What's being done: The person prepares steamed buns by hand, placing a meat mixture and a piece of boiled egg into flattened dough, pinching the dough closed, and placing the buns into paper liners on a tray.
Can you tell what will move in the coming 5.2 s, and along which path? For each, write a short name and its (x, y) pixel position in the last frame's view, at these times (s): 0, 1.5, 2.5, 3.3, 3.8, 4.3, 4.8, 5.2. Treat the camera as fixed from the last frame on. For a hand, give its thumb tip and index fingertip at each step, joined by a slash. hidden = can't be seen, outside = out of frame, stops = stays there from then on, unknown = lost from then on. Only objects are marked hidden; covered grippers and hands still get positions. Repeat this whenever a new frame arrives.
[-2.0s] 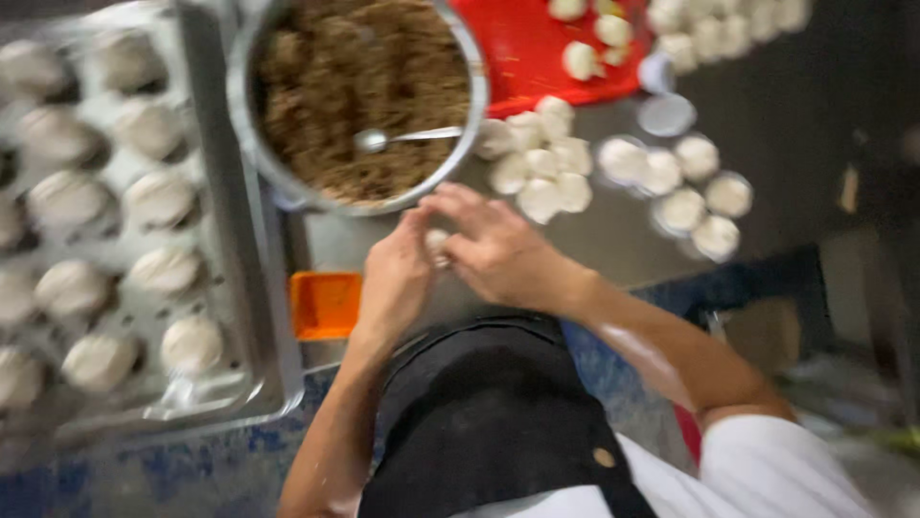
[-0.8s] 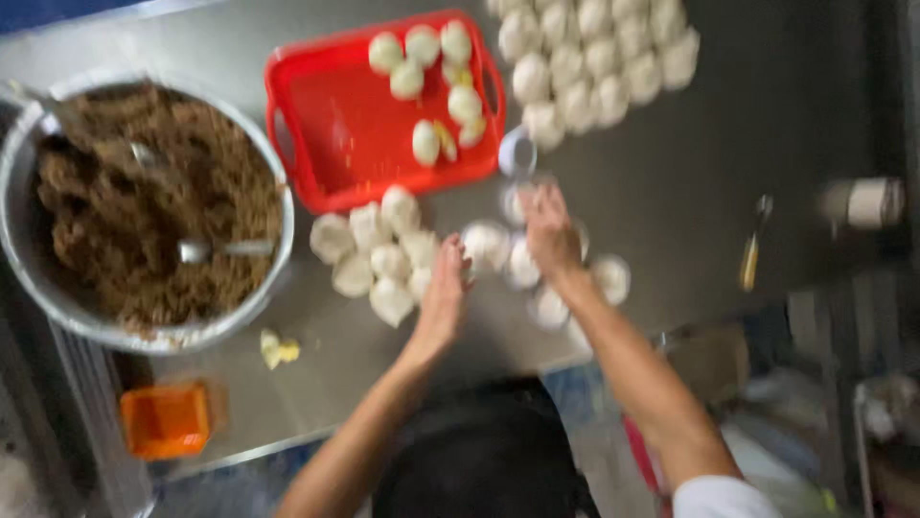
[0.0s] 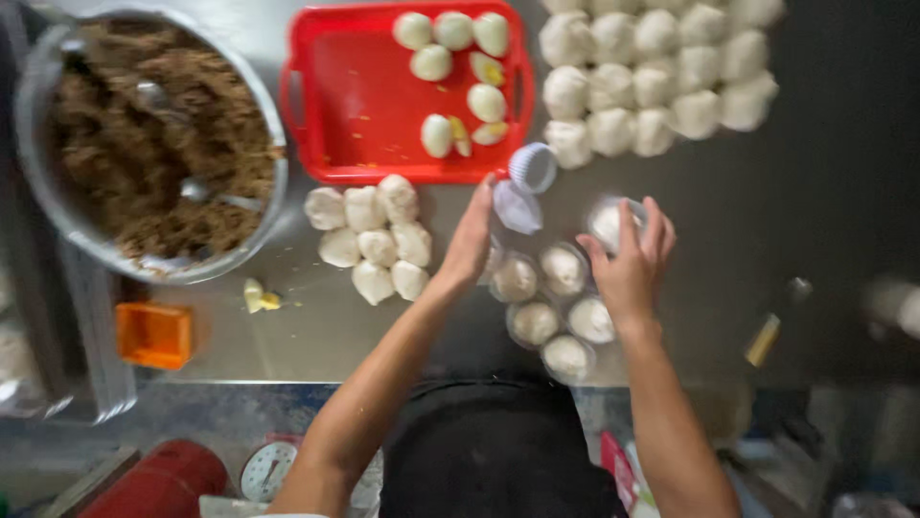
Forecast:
filled dough bun: (611, 226) (482, 281) stops
white bun dough piece: (397, 197) (157, 307) (232, 309) (225, 341) (231, 326) (234, 288) (223, 297) (215, 205)
metal spoon: (218, 197) (218, 197) (218, 197) (215, 200) (258, 185) (235, 249) (216, 242) (165, 248)
white paper liner: (607, 210) (484, 258) stops
left hand: (483, 187)/(494, 168) outside/(31, 219) (123, 324)/(159, 318) (113, 364)/(154, 349) (146, 341)/(163, 317) (154, 298)/(170, 286) (116, 296)/(149, 291) (84, 211)/(114, 189)
right hand: (581, 229)/(621, 193) outside outside (197, 254)/(208, 234) (241, 209)/(253, 199) (218, 268)/(223, 258) (216, 271)/(218, 254) (175, 282)/(145, 260)

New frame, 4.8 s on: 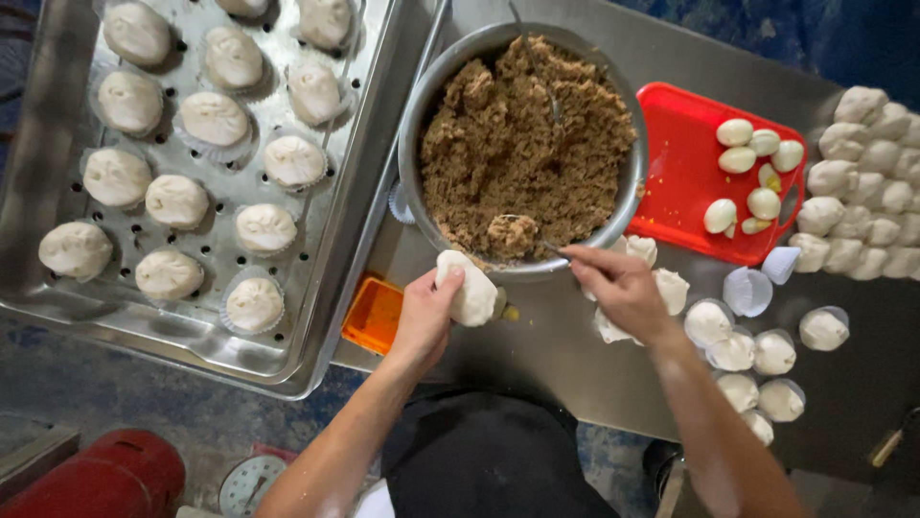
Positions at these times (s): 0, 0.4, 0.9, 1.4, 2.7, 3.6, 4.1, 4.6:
white bun dough piece: (467, 288) (490, 202) (439, 244) (455, 310) (459, 327) (479, 334) (479, 348) (490, 329)
metal spoon: (540, 242) (543, 239) (544, 226) (556, 219) stops
boiled egg white piece: (499, 302) (499, 302) (499, 302) (499, 302) (507, 322) (486, 335) (487, 339) (510, 323)
boiled egg piece with yolk: (512, 312) (512, 312) (512, 312) (511, 316) (461, 331) (469, 338) (473, 345) (483, 322)
left hand: (460, 269)/(474, 271) (469, 186)/(489, 173) (438, 237)/(441, 215) (462, 311)/(463, 293) (470, 333)/(468, 309) (482, 348)/(492, 309) (492, 353)/(505, 318) (491, 343)/(499, 298)
right hand: (579, 271)/(567, 255) (566, 273)/(559, 248) (562, 250)/(557, 230) (508, 321)/(514, 302) (515, 323)/(522, 310) (501, 357)/(488, 338) (498, 347)/(497, 337) (540, 344)/(548, 325)

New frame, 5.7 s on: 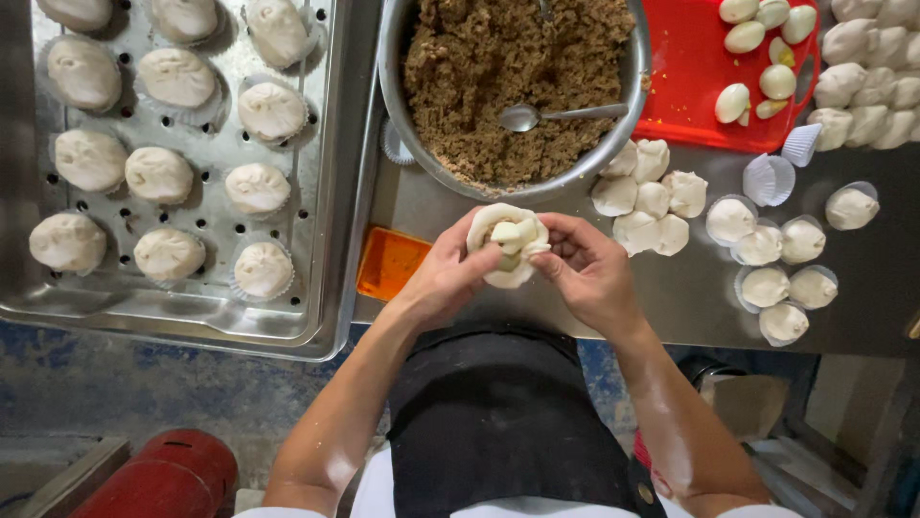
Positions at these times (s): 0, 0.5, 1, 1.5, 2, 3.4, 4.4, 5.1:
white bun dough piece: (507, 245) (496, 320) (499, 495) outside (634, 506) outside outside outside
left hand: (498, 251)/(515, 217) (504, 286)/(523, 259) (498, 405)/(524, 361) (489, 426)/(497, 375) (553, 367)/(575, 340) (864, 310)/(836, 281) (831, 275)/(814, 265) (777, 242)/(770, 266)
right hand: (534, 256)/(536, 220) (528, 304)/(540, 261) (522, 403)/(529, 388) (531, 455)/(539, 444) (576, 399)/(587, 384) (828, 314)/(850, 295) (837, 301)/(855, 290) (825, 295)/(856, 265)

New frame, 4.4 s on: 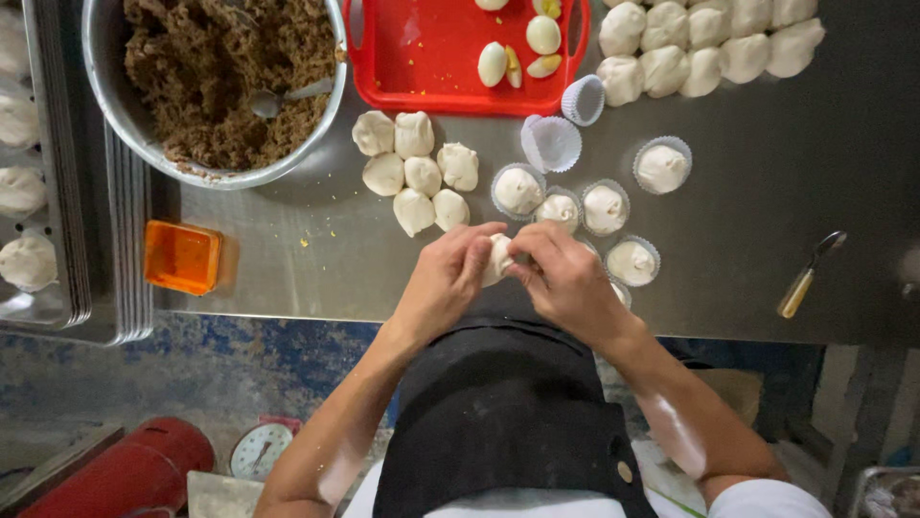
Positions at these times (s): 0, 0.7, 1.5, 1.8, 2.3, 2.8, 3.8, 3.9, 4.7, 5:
white bun dough piece: (496, 259) (490, 252) (506, 247) (555, 204) (522, 156) (687, 188) (633, 200) stops
white bun dough piece: (457, 165) (457, 165) (457, 165) (457, 165) (457, 165) (457, 165) (362, 140) (297, 176) (112, 257) (166, 273)
white paper liner: (551, 142) (551, 142) (551, 142) (551, 142) (515, 140) (689, 164) (642, 176) stops
left hand: (489, 237)/(502, 226) (463, 205)/(506, 232) (474, 209)/(501, 238) (504, 198)/(491, 166) (475, 135)/(502, 131) (530, 97)/(516, 67) (98, 292)/(128, 245) (173, 227)/(208, 186) (30, 177)/(152, 119) (141, 299)/(196, 277)
right hand: (513, 266)/(517, 251) (493, 260)/(486, 223) (508, 267)/(510, 236) (538, 224)/(552, 184) (521, 184)/(517, 147) (659, 196)/(709, 166) (375, 159)/(368, 132) (333, 215)/(314, 181) (60, 236)/(76, 132) (179, 270)/(184, 254)

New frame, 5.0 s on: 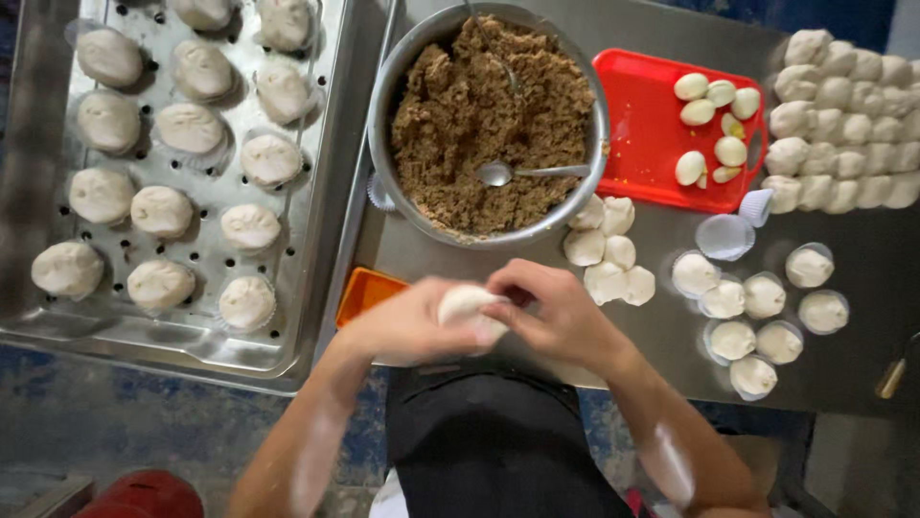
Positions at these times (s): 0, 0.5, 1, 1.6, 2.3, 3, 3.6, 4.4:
white bun dough piece: (471, 311) (444, 288) (433, 266) (445, 243) (458, 163) (434, 218) (436, 192) (562, 233)
metal spoon: (526, 173) (529, 176) (517, 177) (496, 215) (511, 183) (521, 190) (517, 192) (529, 210)
boiled egg wedge: (703, 176) (703, 176) (703, 176) (703, 176) (703, 176) (703, 176) (725, 171) (749, 166)
left hand: (490, 337)/(503, 319) (444, 279)/(454, 274) (433, 262)/(433, 248) (450, 248)/(453, 237) (438, 155)/(458, 143) (429, 209)/(434, 196) (420, 191)/(429, 177) (510, 233)/(511, 219)
right hand: (495, 311)/(498, 296) (552, 179)/(560, 172) (557, 182)/(556, 178) (522, 221)/(513, 214) (548, 222)/(532, 194) (551, 205)/(538, 197) (537, 220)/(530, 197) (736, 171)/(749, 162)

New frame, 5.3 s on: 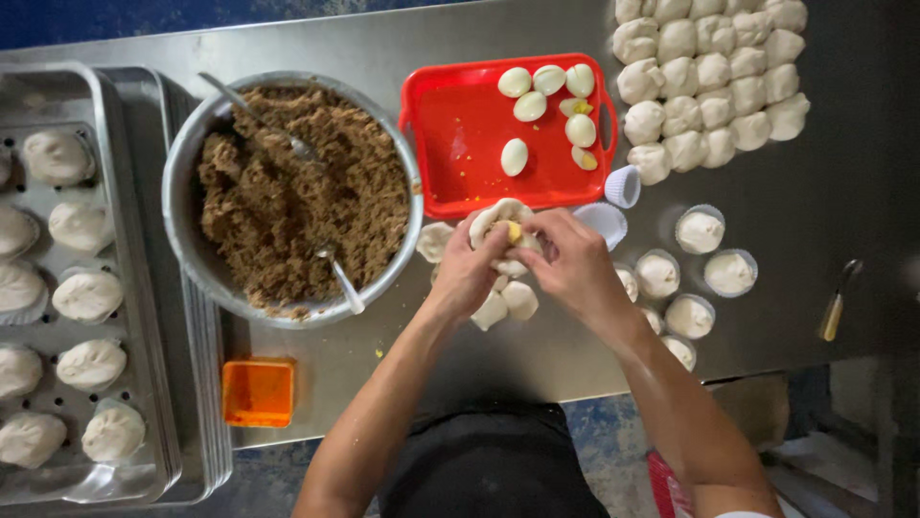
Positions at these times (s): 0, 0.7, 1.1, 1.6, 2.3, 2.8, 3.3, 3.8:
white bun dough piece: (503, 235) (363, 366) (321, 352) (329, 383) (335, 396) (342, 354) (342, 351) (333, 353)
boiled egg wedge: (512, 232) (342, 377) (302, 381) (297, 409) (318, 388) (330, 376) hidden hidden
left hand: (501, 224)/(509, 208) (374, 357)/(379, 306) (329, 366)/(313, 324) (332, 393)/(332, 347) (347, 403)/(359, 367) (299, 339)/(340, 302) (306, 339)/(339, 295) (332, 346)/(325, 307)
right hand: (519, 252)/(530, 224) (377, 361)/(362, 349) (356, 386)/(363, 364) (362, 402)/(368, 365) (346, 409)/(341, 379) (359, 363)/(369, 343) (349, 368)/(351, 346) (328, 374)/(323, 349)

